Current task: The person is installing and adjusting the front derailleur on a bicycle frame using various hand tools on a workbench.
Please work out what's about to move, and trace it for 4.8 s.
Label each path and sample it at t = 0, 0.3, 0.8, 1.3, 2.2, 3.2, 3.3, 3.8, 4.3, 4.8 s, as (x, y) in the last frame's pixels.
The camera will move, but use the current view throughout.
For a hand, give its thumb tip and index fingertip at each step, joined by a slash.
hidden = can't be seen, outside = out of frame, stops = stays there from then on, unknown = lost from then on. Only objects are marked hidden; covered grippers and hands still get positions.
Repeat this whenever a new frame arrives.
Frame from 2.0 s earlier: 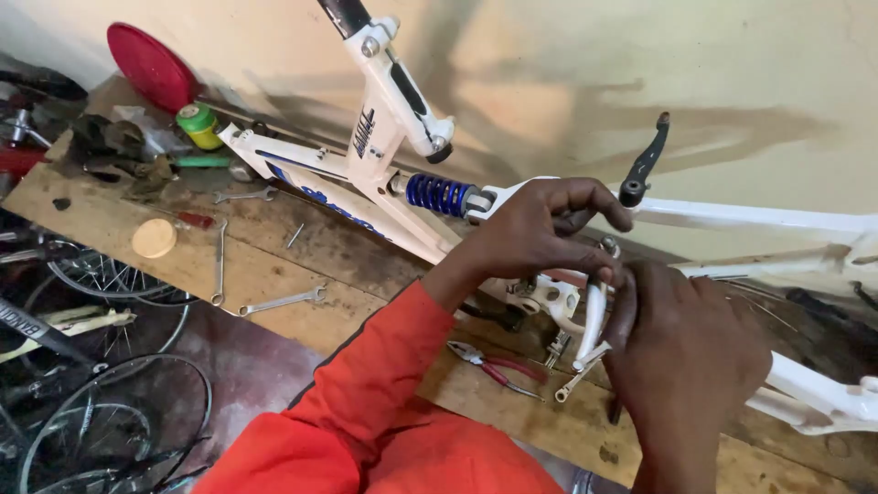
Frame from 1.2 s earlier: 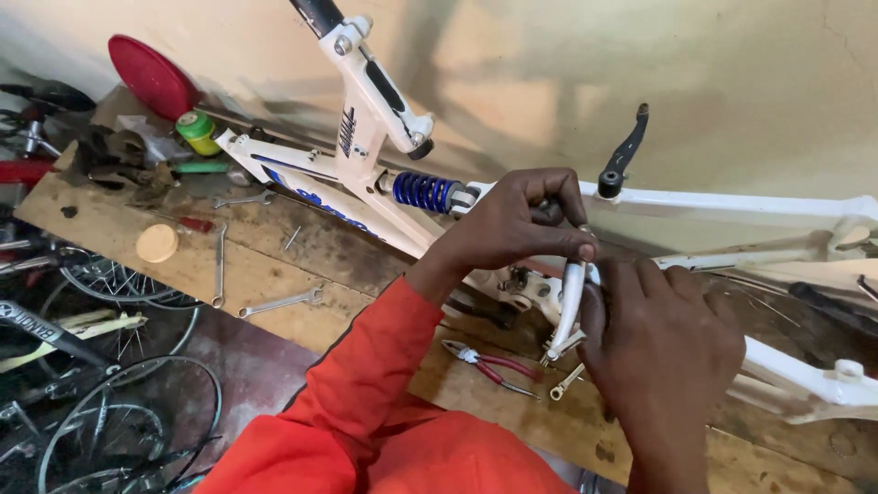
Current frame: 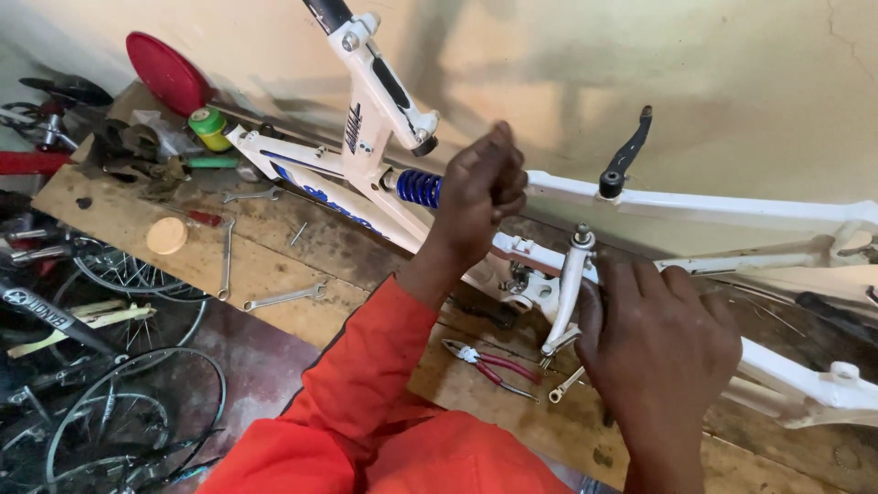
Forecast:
white bicycle frame with blue spring: (434, 191) (420, 188) (465, 200) (465, 200) (466, 197) (466, 200) (447, 196) (478, 182) (483, 179) (488, 184)
small metal bolts and washers: (583, 231) (583, 231) (585, 233) (580, 228) hidden hidden hidden hidden hidden (446, 256)
left hand: (503, 132)/(502, 174) (471, 134)/(492, 146) (591, 237)/(589, 229) (598, 248)/(590, 238) (598, 234)/(595, 229) (546, 158)/(541, 199) (513, 142)/(503, 196) (474, 193)/(473, 234) (464, 184)/(474, 217) (422, 219)/(466, 218)
right hand: (596, 279)/(604, 282) (598, 279)/(606, 281) (595, 275)/(600, 277) (595, 272)/(604, 267) (594, 276)/(601, 273) (596, 287)/(603, 287) (592, 282)/(600, 281) (620, 266)/(623, 254) (633, 254)/(615, 226) (637, 282)/(644, 279)

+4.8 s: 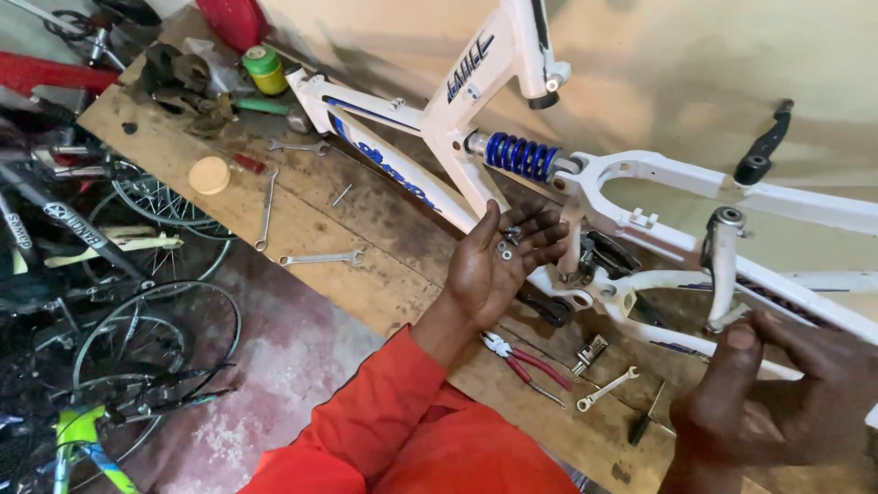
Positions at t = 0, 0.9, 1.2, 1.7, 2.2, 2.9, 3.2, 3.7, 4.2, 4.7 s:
small metal bolts and washers: (508, 244) (492, 304) (477, 323) (468, 324) (446, 317) (399, 238) (418, 246) (441, 285) (439, 297) (440, 314)
left hand: (494, 202)/(543, 209) (475, 258)/(526, 278) (475, 276)/(516, 290) (461, 282)/(502, 294) (422, 273)/(478, 290) (368, 201)/(432, 213) (388, 216)/(443, 216) (418, 262)/(468, 254) (420, 268)/(468, 267) (440, 283)/(476, 287)
right hand: (756, 321)/(766, 319) (503, 308)/(507, 281) (484, 319)/(486, 312) (487, 318)/(490, 314) (479, 325)/(476, 306) (388, 237)/(390, 234) (399, 254)/(407, 248) (436, 297)/(439, 291) (507, 321)/(497, 307) (446, 317)/(441, 306)

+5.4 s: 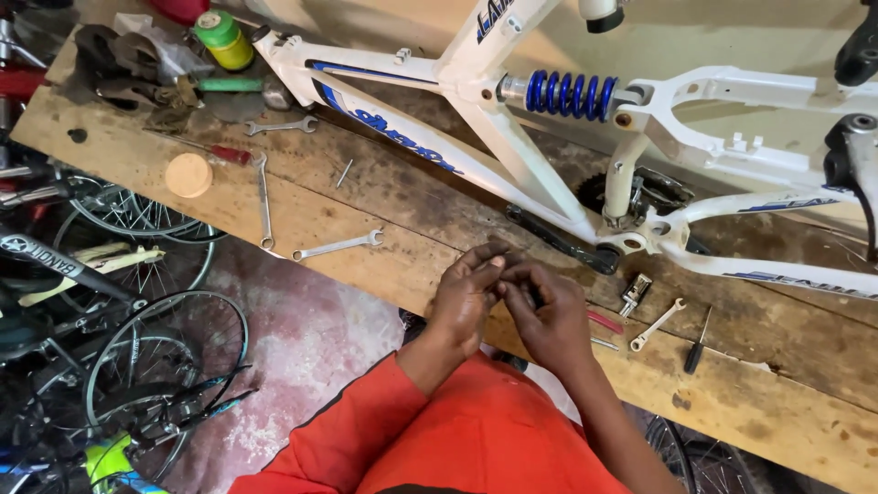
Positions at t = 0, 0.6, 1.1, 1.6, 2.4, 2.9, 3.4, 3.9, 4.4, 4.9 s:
left hand: (501, 262)/(507, 245) (507, 258)/(516, 244) (505, 253)/(516, 239) (513, 275)/(517, 259) (452, 267)/(444, 263) (448, 280)/(446, 262) (449, 279)/(444, 258) (451, 279)/(448, 265) (490, 242)/(483, 222) (804, 184)/outside
right hand: (504, 279)/(498, 277) (512, 269)/(516, 263) (505, 275)/(507, 271) (515, 276)/(513, 277) (468, 275)/(472, 272) (458, 271)/(461, 266) (460, 277)/(462, 266) (463, 277)/(463, 264) (586, 300)/(586, 295) (871, 185)/outside

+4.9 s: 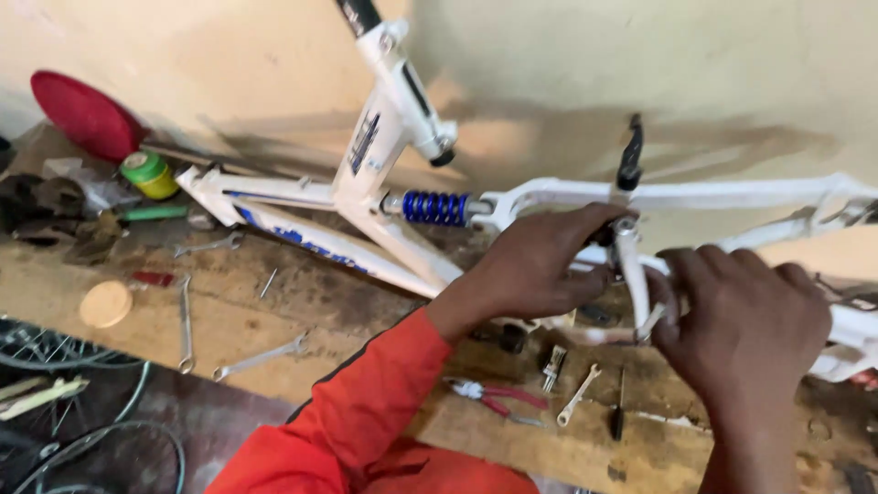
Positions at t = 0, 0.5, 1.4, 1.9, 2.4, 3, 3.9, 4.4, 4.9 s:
silver and black brake arm: (634, 274) (634, 274) (652, 303) (713, 326) (694, 328) (730, 323) (703, 328) (687, 331) (658, 334)
left hand: (602, 276)/(631, 214) (620, 257)/(633, 219) (608, 291)/(563, 259) (596, 290)/(580, 252) (599, 294)/(578, 253) (600, 291)/(578, 251) (590, 291)/(576, 255) (600, 301)/(574, 253) (640, 326)/(647, 271)
right hand: (656, 269)/(673, 277) (656, 257)/(669, 279) (604, 239)/(652, 241) (601, 255)/(637, 253) (608, 242)/(647, 255) (607, 245)/(635, 254) (660, 209)/(672, 218) (700, 302)/(694, 246) (684, 311)/(677, 242)

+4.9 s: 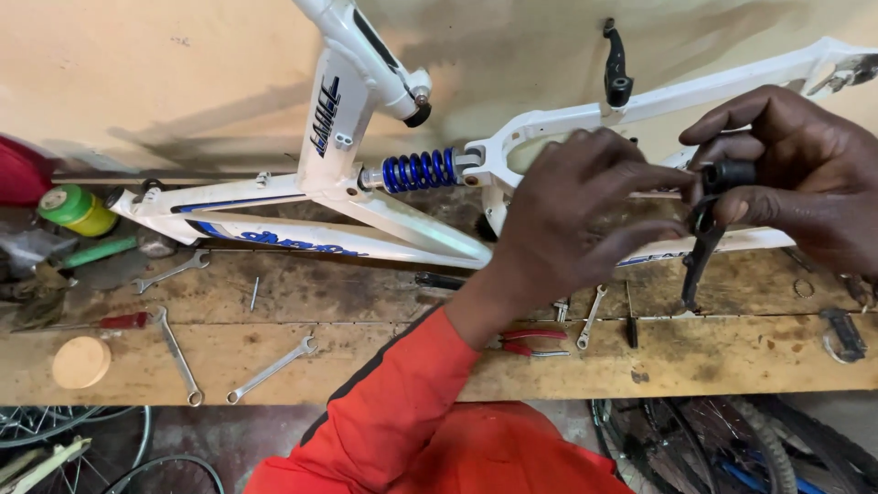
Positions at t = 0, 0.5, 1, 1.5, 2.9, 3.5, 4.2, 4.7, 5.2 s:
white bicycle frame with blue spring: (472, 166) (472, 166) (472, 166) (472, 166) (462, 161) (463, 167) (458, 178) stops
silver and black brake arm: (707, 233) (684, 241) (624, 333) (503, 322) (483, 317) stops
left hand: (677, 231)/(679, 171) (653, 223)/(651, 216) (542, 314)/(513, 320) (491, 329)/(493, 321) (632, 87)/(634, 51) (633, 120)/(595, 80) (652, 136)/(607, 138) (649, 133)/(618, 129) (639, 134)/(626, 122)
right hand: (714, 205)/(691, 136) (683, 214)/(665, 162) (615, 305)/(597, 297) (510, 327)/(515, 312) (630, 191)/(681, 181) (627, 202)/(680, 196) (626, 221)/(683, 213) (630, 221)/(690, 215) (669, 182)/(696, 151)

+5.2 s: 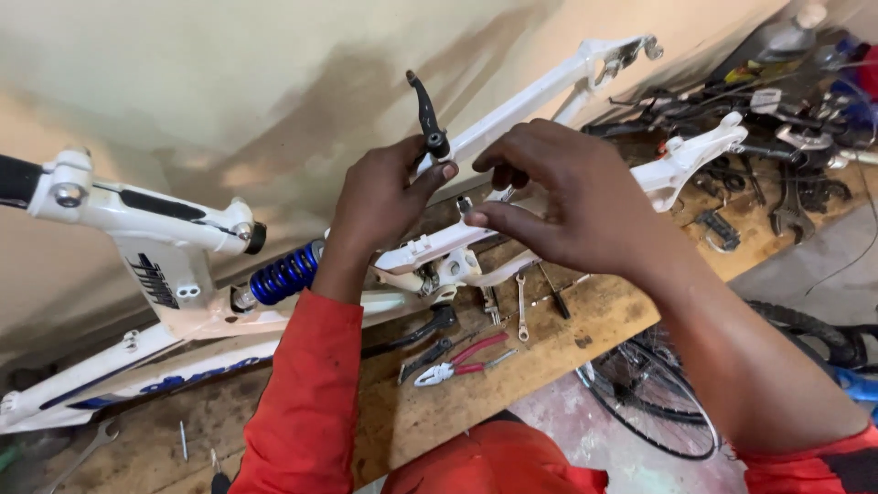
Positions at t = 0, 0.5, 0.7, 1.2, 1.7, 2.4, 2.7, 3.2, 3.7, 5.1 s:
black brake arm: (427, 115) (430, 117) (431, 117) (435, 116) (435, 119) (429, 119) (426, 120) (421, 75) (483, 83) (515, 70)
left hand: (452, 166)/(443, 156) (421, 187)/(426, 179) (416, 184)/(425, 179) (420, 177)/(423, 173) (421, 185)/(426, 175) (427, 177)/(425, 173) (434, 179)/(427, 170) (449, 179)/(435, 171) (443, 148)/(438, 151) (411, 111)/(383, 169)
right hand: (466, 219)/(485, 179) (415, 178)/(433, 132) (412, 168)/(436, 123) (415, 149)/(447, 137) (412, 149)/(449, 149) (416, 147)/(454, 148) (403, 149)/(448, 143) (420, 102)/(434, 135) (499, 73)/(461, 121) (557, 65)/(474, 99)

